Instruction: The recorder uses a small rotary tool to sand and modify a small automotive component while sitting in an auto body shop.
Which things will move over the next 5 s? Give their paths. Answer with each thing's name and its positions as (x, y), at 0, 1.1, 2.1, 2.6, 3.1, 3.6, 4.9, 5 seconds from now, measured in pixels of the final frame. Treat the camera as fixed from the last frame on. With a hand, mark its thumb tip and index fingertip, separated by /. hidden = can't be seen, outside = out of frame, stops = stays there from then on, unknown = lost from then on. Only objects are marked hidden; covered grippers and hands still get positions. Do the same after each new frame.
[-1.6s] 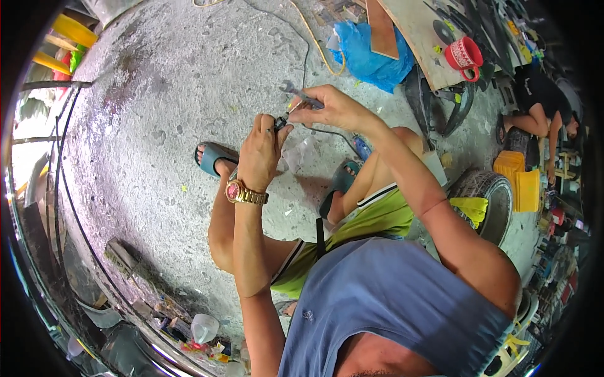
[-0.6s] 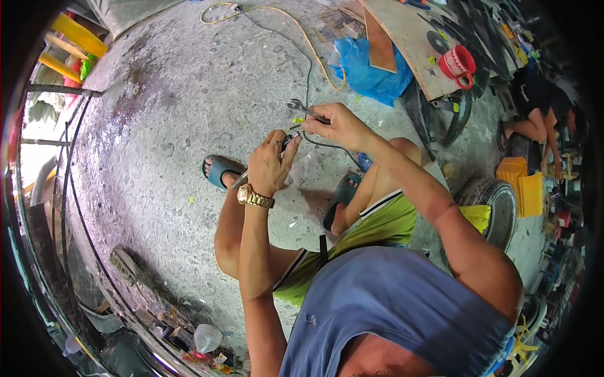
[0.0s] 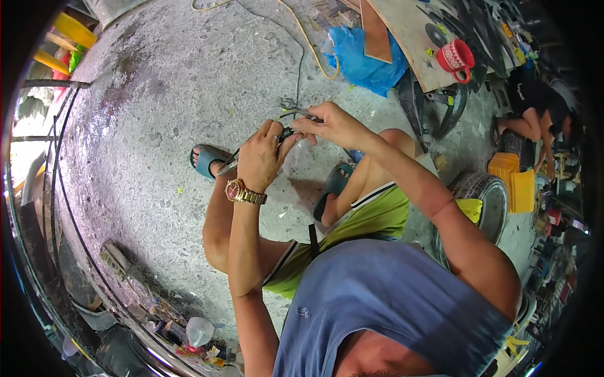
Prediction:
small metal wrench: (301, 111) (309, 113) (309, 116) (317, 125) (315, 127) (309, 116) (334, 107) (333, 113)
black flex-shaft rotary handpiece: (284, 135) (286, 137) (291, 138) (293, 138) (291, 139) (292, 139) (274, 142) (273, 141)
right hand: (297, 132)/(301, 131) (305, 126)/(308, 128) (305, 140)/(306, 130) (304, 137)/(305, 129) (301, 136)/(305, 133) (304, 138)/(305, 131) (331, 123)/(334, 122) (329, 125)/(332, 125)

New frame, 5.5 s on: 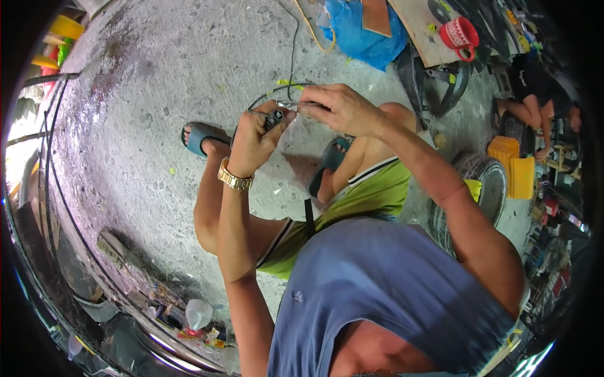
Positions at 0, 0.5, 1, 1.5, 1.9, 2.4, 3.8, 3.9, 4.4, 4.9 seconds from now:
small metal wrench: (302, 105) (303, 96) (309, 116) (308, 93) (315, 95) (296, 111) (307, 123) (308, 122) (321, 114) (327, 108)
black flex-shaft rotary handpiece: (273, 119) (267, 124) (281, 138) (259, 119) (265, 125) (272, 128) (273, 127) (274, 126) (287, 128) (285, 133)
left hand: (290, 119)/(285, 118) (283, 119)/(283, 110) (299, 133)/(294, 128) (285, 111)/(285, 107) (284, 117)/(285, 117) (293, 124)/(296, 125) (294, 128)/(298, 127) (296, 130)/(300, 124) (306, 132)/(311, 129) (309, 130)/(308, 134)
right hand: (305, 111)/(307, 104) (301, 107)/(309, 103) (307, 125)/(311, 120) (297, 105)/(293, 114) (311, 105)/(303, 105) (309, 122)/(303, 114) (310, 130)/(304, 122) (311, 130)/(306, 124) (322, 132)/(317, 127) (318, 119)/(316, 114)

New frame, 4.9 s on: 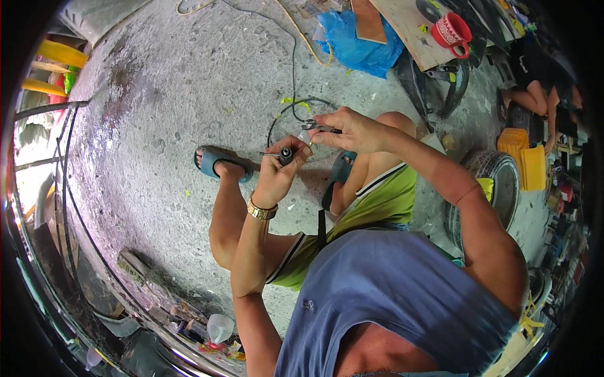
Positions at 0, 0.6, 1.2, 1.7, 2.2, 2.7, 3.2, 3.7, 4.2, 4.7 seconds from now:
small metal wrench: (322, 127) (319, 119) (324, 150) (334, 191) (334, 170) (334, 155) (333, 144) (331, 152) (329, 153) (346, 156)
black flex-shaft rotary handpiece: (285, 156) (271, 148) (281, 158) (299, 170) (309, 143) (326, 138) (338, 136) stops
left hand: (307, 150)/(307, 154) (291, 133)/(295, 137) (295, 147)/(293, 146) (297, 136)/(293, 140) (280, 155)/(272, 153) (291, 164)/(297, 159) (295, 167)/(301, 167) (307, 168)/(311, 170) (313, 172)/(315, 174) (303, 179)/(305, 180)
right hand: (314, 139)/(313, 134) (312, 119)/(306, 132) (305, 133)/(301, 146) (305, 173)/(304, 179) (304, 154)/(302, 161) (328, 150)/(329, 157) (331, 148)/(331, 155) (324, 161)/(323, 162) (328, 164)/(328, 166) (346, 169)/(349, 169)

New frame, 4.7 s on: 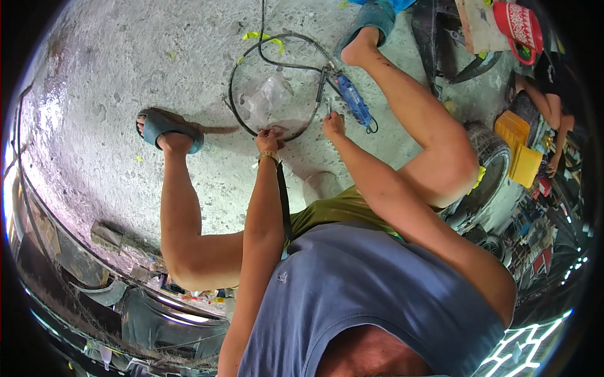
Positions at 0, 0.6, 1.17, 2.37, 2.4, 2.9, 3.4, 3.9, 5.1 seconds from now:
clear plastic bag of bits: (269, 97) (269, 97) (269, 97) (269, 97) (269, 97) (269, 97) (269, 95) (255, 94) (261, 89)
left hand: (273, 127)/(276, 127) (263, 133)/(263, 132) (285, 120)/(284, 121) (268, 113)/(274, 113) (269, 112)/(275, 112) (262, 92)/(267, 94) (242, 112)/(248, 115) (257, 101)/(259, 102) (255, 96)/(258, 96)
right hand: (326, 116)/(329, 116) (288, 128)/(290, 122) (283, 130)/(287, 126) (285, 114)/(286, 118) (288, 110)/(288, 115) (295, 88)/(293, 93) (283, 93)/(285, 98) (266, 105)/(266, 111) (267, 100)/(267, 105)

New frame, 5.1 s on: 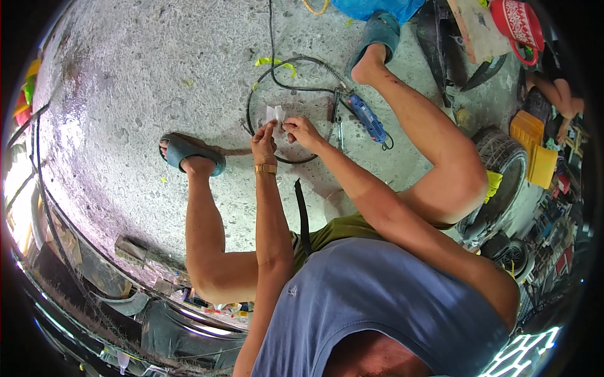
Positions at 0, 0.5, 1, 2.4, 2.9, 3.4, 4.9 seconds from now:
clear plastic bag of bits: (275, 116) (271, 116) (271, 112) (268, 104) (268, 104) (269, 99) (282, 111)
left hand: (269, 123)/(273, 122) (262, 127)/(267, 124) (273, 116)/(276, 115) (259, 130)/(264, 126) (260, 127)/(272, 123) (270, 101)/(268, 112) (286, 119)/(281, 123)
right hand: (282, 126)/(282, 131) (289, 124)/(288, 123) (292, 122)/(289, 120) (310, 121)/(306, 125) (305, 116)/(306, 119) (285, 99)/(288, 97) (287, 116)/(290, 110)

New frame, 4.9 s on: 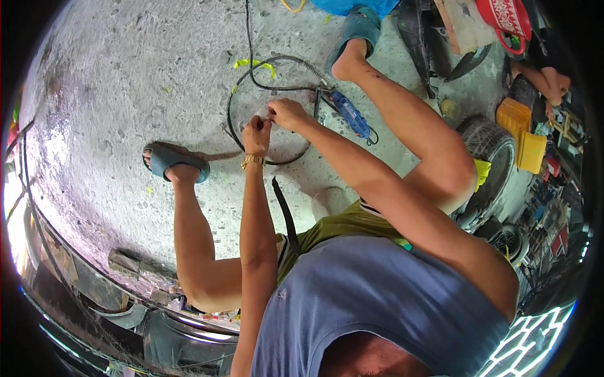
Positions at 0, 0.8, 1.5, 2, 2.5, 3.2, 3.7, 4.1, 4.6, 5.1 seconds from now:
clear plastic bag of bits: (261, 113) (255, 117) (257, 117) (259, 109) (247, 115) (226, 128) (201, 144) (182, 151) (184, 146) (195, 146)
left hand: (267, 121)/(262, 125) (263, 121)/(258, 125) (233, 122)/(239, 125) (240, 116)/(245, 119) (236, 119)/(231, 138) (222, 140)/(212, 130) (198, 147)/(192, 135) (200, 148)/(194, 117) (209, 143)/(209, 119) (199, 137)/(207, 127)
right hand: (268, 117)/(271, 111) (287, 106)/(286, 102) (271, 127)/(258, 115) (282, 98)/(275, 97) (275, 87)/(257, 96) (261, 90)/(247, 98) (269, 95)/(242, 102) (252, 119)/(233, 102) (236, 137)/(222, 114) (238, 123)/(226, 96)

